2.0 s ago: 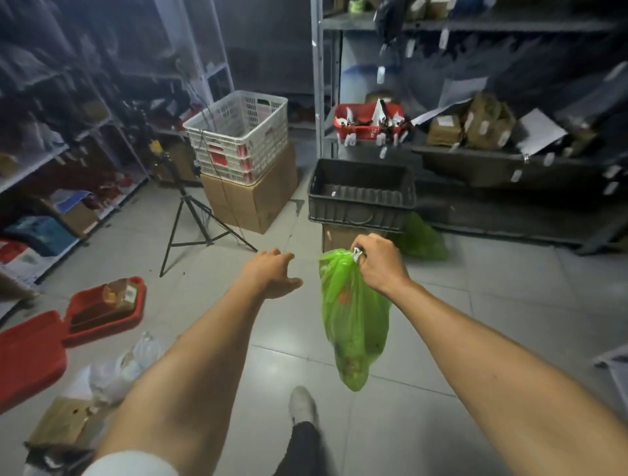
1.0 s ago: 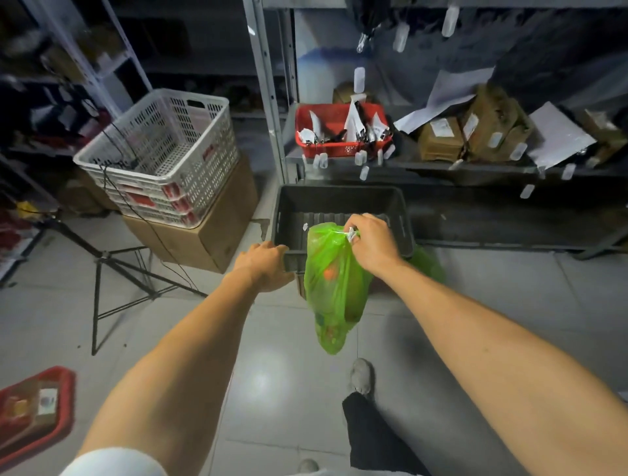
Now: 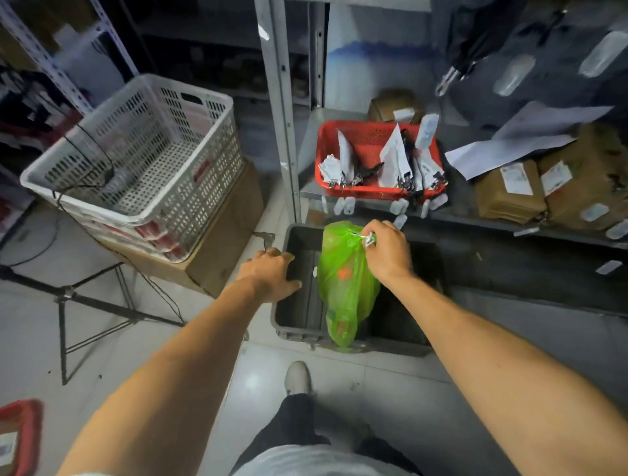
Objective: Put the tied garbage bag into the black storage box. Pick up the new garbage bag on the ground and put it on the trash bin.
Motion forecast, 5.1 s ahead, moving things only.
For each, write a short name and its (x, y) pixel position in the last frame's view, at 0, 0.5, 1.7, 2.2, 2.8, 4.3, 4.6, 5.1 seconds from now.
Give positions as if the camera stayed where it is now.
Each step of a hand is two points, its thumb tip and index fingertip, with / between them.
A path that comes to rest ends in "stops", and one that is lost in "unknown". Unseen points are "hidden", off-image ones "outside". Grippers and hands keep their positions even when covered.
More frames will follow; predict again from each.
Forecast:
tied full green garbage bag: (346, 282) (323, 272) (306, 295) (309, 286) stops
left hand: (300, 282)/(292, 253) (285, 249)/(276, 233) (287, 246)/(278, 235) (290, 234)/(283, 216) (349, 203)/(346, 180) (589, 386)/(573, 348) (593, 358)/(574, 325) (588, 334)/(567, 306)
right hand: (376, 245)/(363, 237) (340, 234)/(330, 229) (302, 258)/(298, 253) (314, 234)/(317, 217) (391, 208)/(409, 181) outside outside outside

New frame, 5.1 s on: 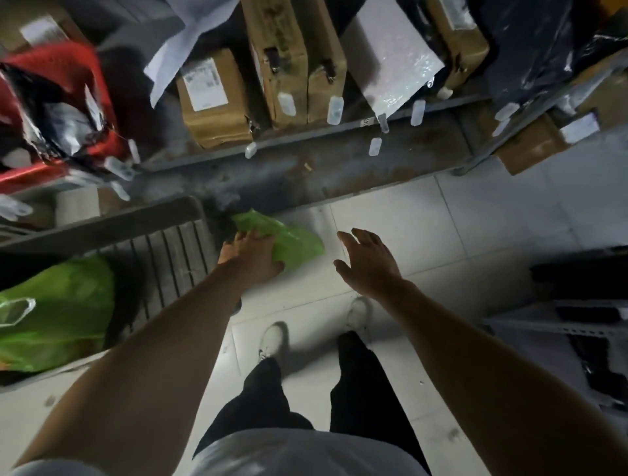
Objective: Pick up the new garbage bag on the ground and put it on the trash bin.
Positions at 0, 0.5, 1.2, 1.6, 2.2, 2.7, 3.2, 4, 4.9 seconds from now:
empty green garbage bag: (285, 240) (285, 240) (285, 240) (283, 237) (300, 231) (327, 191) (358, 226) (262, 386) outside
left hand: (286, 268)/(278, 237) (300, 235)/(287, 219) (282, 241)/(276, 229) (277, 238)/(278, 231) (290, 227)/(290, 225) (319, 188)/(310, 193) (334, 182)/(324, 184) (133, 435)/(151, 407) outside
right hand: (337, 260)/(341, 229) (334, 228)/(334, 206) (314, 242)/(313, 228) (307, 240)/(307, 227) (320, 238)/(320, 225) (352, 212)/(353, 189) (362, 196)/(353, 152) (299, 317)/(302, 308) outside

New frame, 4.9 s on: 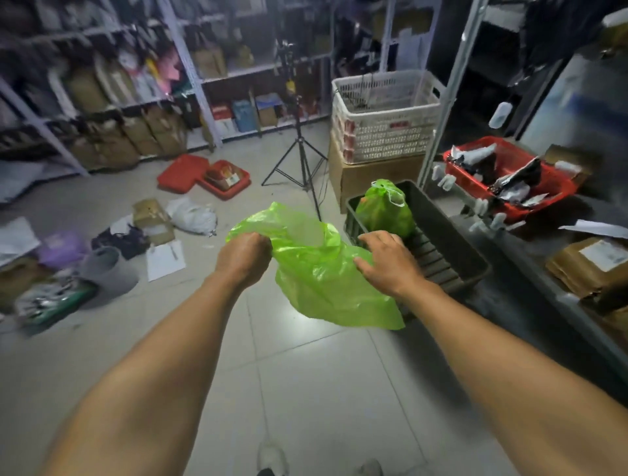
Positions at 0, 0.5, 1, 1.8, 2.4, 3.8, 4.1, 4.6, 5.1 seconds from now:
empty green garbage bag: (316, 270) (183, 303) (83, 312) outside outside outside outside outside outside
left hand: (260, 253)/(264, 256) (127, 279)/(132, 282) (15, 292)/(24, 295) outside outside outside outside outside outside
right hand: (356, 258)/(361, 239) (202, 265)/(204, 239) (89, 261)/(88, 239) outside outside outside outside outside outside

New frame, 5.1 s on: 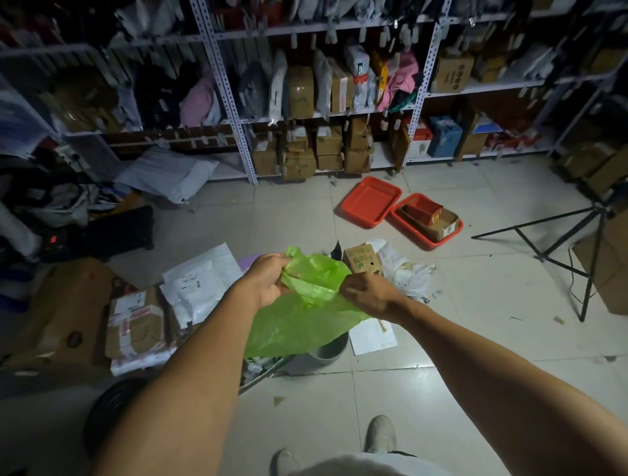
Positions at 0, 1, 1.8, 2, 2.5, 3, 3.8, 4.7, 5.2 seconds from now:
empty green garbage bag: (304, 309) (323, 317) (331, 320) (327, 324) (324, 330) (313, 327) (319, 333) stops
left hand: (289, 264)/(298, 264) (271, 289)/(270, 293) (294, 303)/(299, 314) (292, 309)/(295, 321) (291, 313)/(295, 321) (284, 309)/(287, 316) (299, 310)/(299, 319) (299, 312)/(294, 322) (302, 315)/(297, 320)
right hand: (345, 292)/(345, 300) (365, 292)/(364, 288) (353, 315)/(359, 317) (348, 321)/(354, 324) (342, 324)/(347, 328) (328, 325)/(329, 325) (333, 323)/(337, 315) (320, 326)/(320, 323) (331, 327)/(332, 316)

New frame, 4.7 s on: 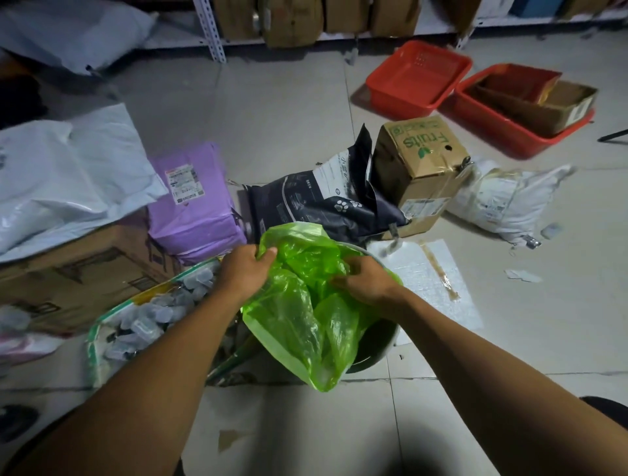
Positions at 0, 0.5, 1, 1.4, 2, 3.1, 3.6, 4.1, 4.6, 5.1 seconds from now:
empty green garbage bag: (312, 299) (322, 295) (313, 308) (316, 307) (323, 305) (336, 301) (337, 310) (339, 315) (339, 295) (344, 291)
left hand: (274, 246)/(261, 268) (284, 254)/(270, 264) (287, 253)/(279, 266) (286, 252)/(276, 263) (284, 261)/(280, 260) (285, 255)/(275, 266) (309, 244)/(301, 260) (292, 248)/(285, 258) (280, 234)/(278, 247) (288, 243)/(284, 258)
right hand: (330, 280)/(330, 274) (359, 283)/(358, 258) (336, 302)/(323, 294) (334, 300)/(333, 268) (368, 283)/(366, 274) (409, 282)/(387, 269) (390, 277)/(398, 268) (408, 269)/(418, 278) (400, 249)/(404, 260) (396, 258)/(400, 272)

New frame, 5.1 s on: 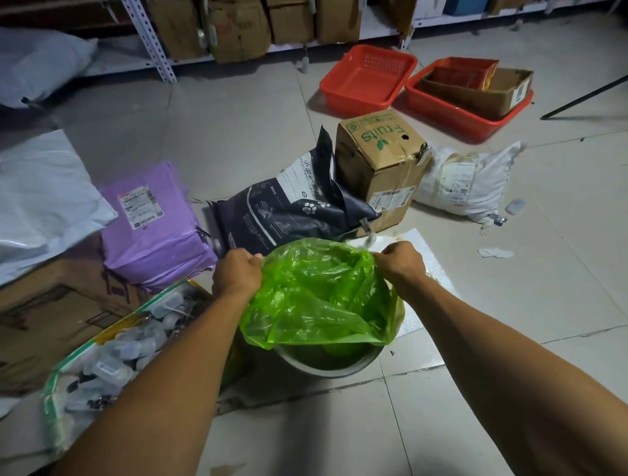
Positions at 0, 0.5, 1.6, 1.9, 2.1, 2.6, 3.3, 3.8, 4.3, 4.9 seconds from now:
empty green garbage bag: (322, 294) (324, 303) (320, 312) (321, 314) (319, 313) (321, 314) (319, 316) (319, 323) (325, 326) (331, 332)
left hand: (258, 252)/(255, 269) (284, 283)/(255, 271) (259, 350)/(254, 308) (255, 353)/(233, 288) (257, 354)/(236, 326) (248, 344)/(248, 335) (249, 303)/(258, 295) (280, 297)/(276, 265) (275, 321)/(276, 262) (275, 324)/(283, 275)
right hand: (370, 252)/(376, 266) (377, 267)/(388, 263) (388, 342)/(380, 298) (397, 330)/(399, 286) (396, 345)/(388, 310) (388, 348)/(391, 320) (378, 293)/(372, 267) (332, 297)/(331, 262) (295, 321)/(296, 303) (304, 321)/(305, 305)

